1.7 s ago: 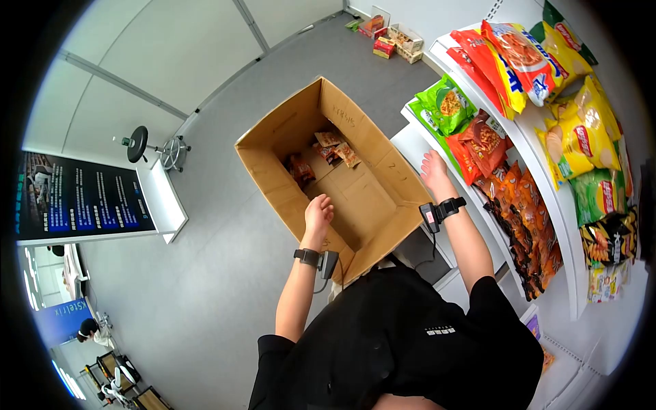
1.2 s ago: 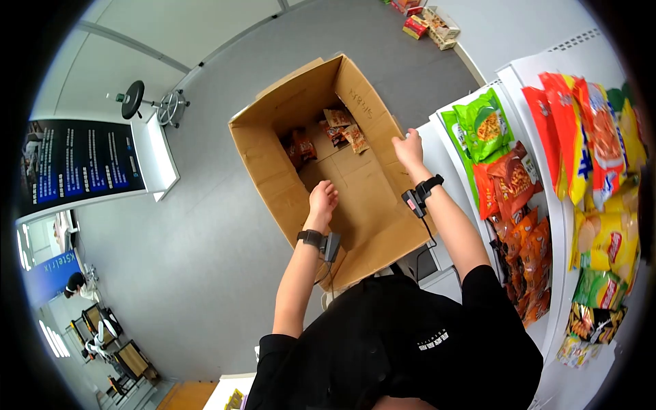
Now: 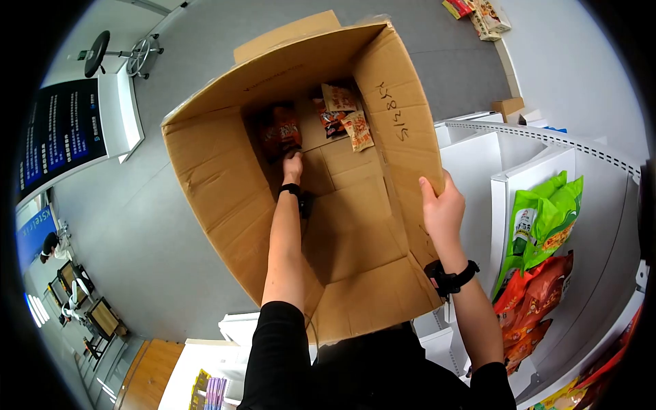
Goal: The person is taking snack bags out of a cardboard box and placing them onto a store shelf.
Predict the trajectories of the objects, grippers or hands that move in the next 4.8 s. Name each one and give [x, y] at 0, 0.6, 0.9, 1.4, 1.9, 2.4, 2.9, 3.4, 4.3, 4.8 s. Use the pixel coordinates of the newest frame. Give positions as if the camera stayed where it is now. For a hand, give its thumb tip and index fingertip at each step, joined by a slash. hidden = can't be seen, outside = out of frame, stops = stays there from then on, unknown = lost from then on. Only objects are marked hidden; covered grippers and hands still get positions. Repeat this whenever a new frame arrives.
orange and black snack bag: [286, 129] [294, 123] [318, 128] [345, 184] [344, 257] [335, 351] [352, 378] [347, 404] [419, 401] [490, 407]
left hand: [299, 151]/[295, 149] [297, 142]/[301, 144] [317, 145]/[323, 149] [336, 188]/[344, 193] [316, 267]/[329, 273] [297, 346]/[307, 351] [302, 390]/[302, 394] [309, 399]/[308, 402] [411, 394]/[405, 391] [436, 398]/[438, 382]
right hand: [426, 181]/[434, 169] [427, 180]/[434, 169] [427, 181]/[434, 170] [430, 184]/[438, 170] [432, 189]/[444, 181] [424, 257]/[455, 241] [389, 350]/[374, 335] [380, 399]/[379, 388] [432, 408]/[433, 396] [478, 405]/[481, 398]

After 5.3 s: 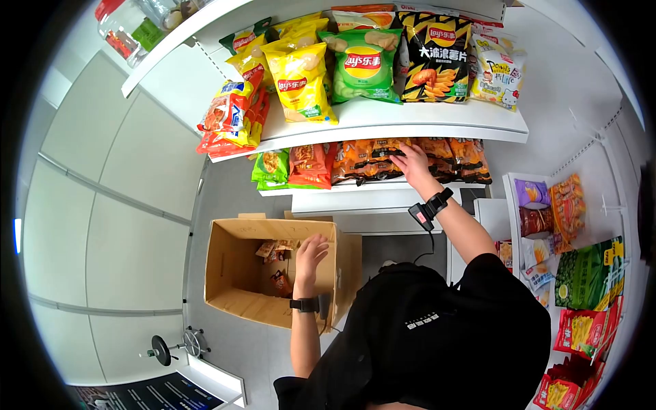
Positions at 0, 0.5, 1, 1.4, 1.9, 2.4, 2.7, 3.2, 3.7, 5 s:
left hand: [315, 240]/[320, 236] [311, 242]/[316, 238] [306, 244]/[311, 240] [295, 248]/[301, 243] [287, 258]/[294, 255] [275, 290]/[281, 287] [270, 294]/[277, 291] [263, 288]/[274, 290] [272, 279]/[282, 283] [288, 285]/[292, 287]
right hand: [403, 143]/[404, 144] [401, 149]/[401, 149] [398, 143]/[399, 145] [399, 145]/[405, 146] [388, 174]/[388, 174] [334, 211]/[336, 211] [303, 216]/[309, 212] [265, 224]/[269, 214] [265, 226]/[268, 222] [266, 226]/[269, 220]

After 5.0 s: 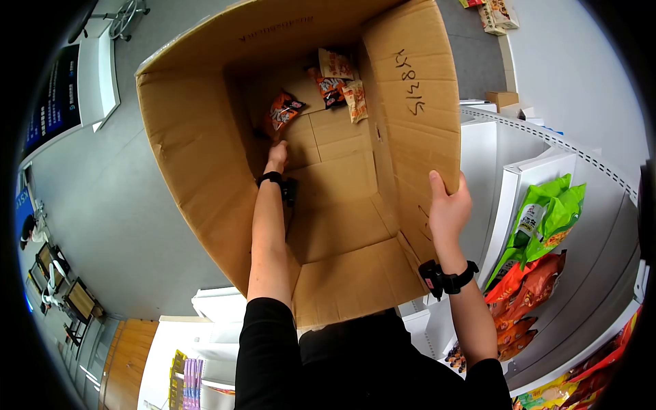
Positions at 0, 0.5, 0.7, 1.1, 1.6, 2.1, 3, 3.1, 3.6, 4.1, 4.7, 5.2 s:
orange and black snack bag: [282, 114] [282, 111] [280, 115] [312, 119] [339, 145] [358, 195] [397, 325] [396, 336] [401, 357] [411, 361] [436, 385] [460, 386]
left hand: [288, 141]/[286, 141] [283, 141]/[279, 137] [279, 139]/[279, 136] [315, 139]/[312, 144] [336, 159]/[333, 162] [342, 226]/[338, 227] [361, 382]/[355, 381] [362, 389]/[356, 389] [365, 404]/[362, 394] [368, 393]/[373, 374] outside/[415, 405] outside/[442, 408]
right hand: [437, 175]/[447, 168] [438, 176]/[447, 169] [438, 177]/[447, 169] [440, 181]/[450, 172] [444, 184]/[456, 175] [444, 186]/[460, 177] [431, 375]/[407, 334] [424, 379]/[404, 343] [396, 385]/[400, 366] [404, 400]/[409, 388] outside/[427, 406] outside/[433, 401]

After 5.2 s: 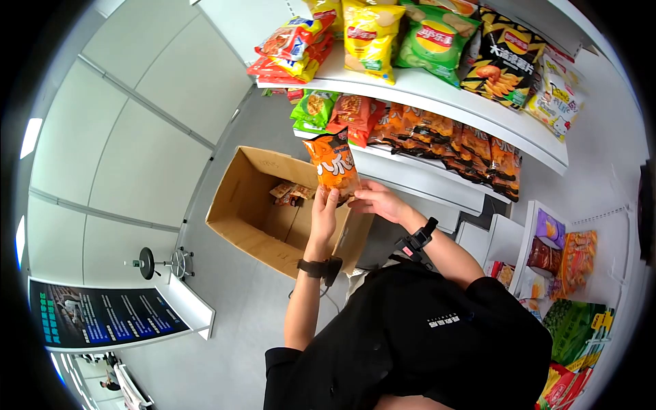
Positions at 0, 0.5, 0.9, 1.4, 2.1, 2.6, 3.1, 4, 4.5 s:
orange and black snack bag: [333, 164] [409, 164] [468, 146] [465, 142] [471, 141] [452, 133] [452, 133] hidden hidden
left hand: [335, 189]/[335, 177] [404, 192]/[401, 175] [402, 191]/[399, 175] [387, 192]/[387, 181] [385, 189]/[385, 179] [365, 193]/[366, 186] [327, 212]/[329, 208] [284, 223]/[290, 222] [278, 217]/[283, 217]
right hand: [359, 192]/[352, 188] [431, 184]/[425, 181] [483, 155]/[479, 153] [479, 139]/[476, 139] [488, 142]/[487, 142] [478, 161]/[476, 161] [436, 162]/[434, 162] [337, 163]/[338, 163] [289, 159]/[298, 152]

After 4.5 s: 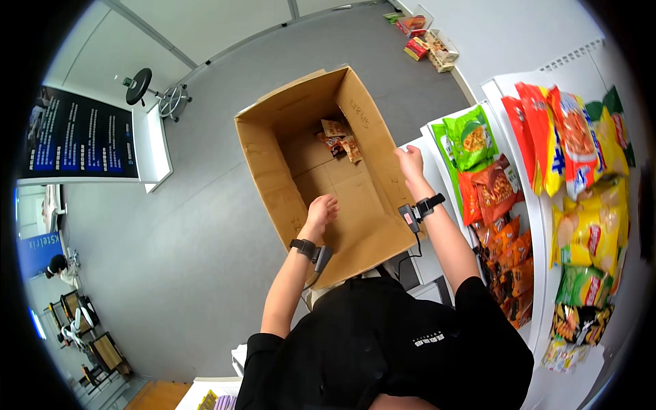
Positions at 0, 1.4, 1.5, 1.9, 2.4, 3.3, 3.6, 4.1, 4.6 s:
orange and black snack bag: [333, 142] [333, 142] [332, 142] [332, 142] [337, 150] [333, 165] [327, 178] [344, 209] [347, 230]
left hand: [330, 196]/[332, 196] [335, 154]/[336, 159] [335, 150]/[337, 155] [334, 150]/[335, 154] [334, 155]/[336, 157] [315, 183]/[312, 186] [302, 196]/[300, 198] [304, 208]/[303, 209] [303, 215]/[308, 216]
right hand: [396, 151]/[407, 147] [381, 141]/[384, 143] [381, 141]/[385, 143] [381, 140]/[384, 141] [382, 140]/[385, 140] [387, 148]/[395, 145] [375, 157]/[385, 147] [376, 195]/[372, 184] [391, 225]/[380, 225]

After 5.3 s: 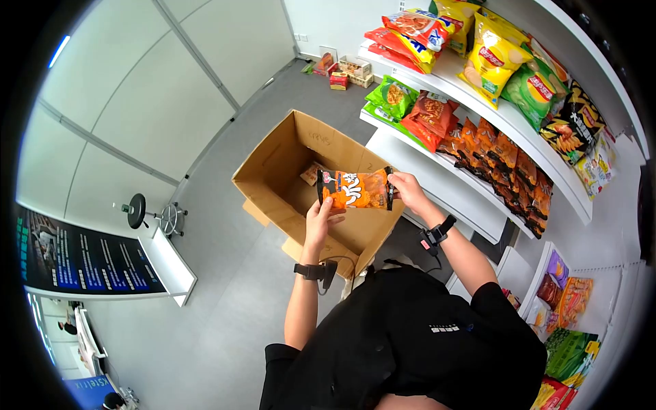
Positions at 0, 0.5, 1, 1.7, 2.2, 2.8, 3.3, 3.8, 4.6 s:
orange and black snack bag: [356, 190] [401, 200] [440, 214] [533, 202] [538, 191] [531, 188] [527, 176] stops
left hand: [328, 198]/[337, 199] [382, 195]/[387, 200] [431, 212]/[431, 213] [459, 218]/[458, 216] [456, 217]/[454, 215] [449, 215]/[449, 215] [440, 214]/[441, 214] [401, 213]/[404, 213] [335, 204]/[338, 205]
right hand: [390, 176]/[384, 184] [440, 208]/[433, 209] [477, 231]/[471, 229] [543, 233]/[541, 230] [549, 205]/[545, 202] [549, 203]/[538, 202] [536, 219]/[525, 217] [504, 201]/[497, 201] [436, 173]/[431, 175]

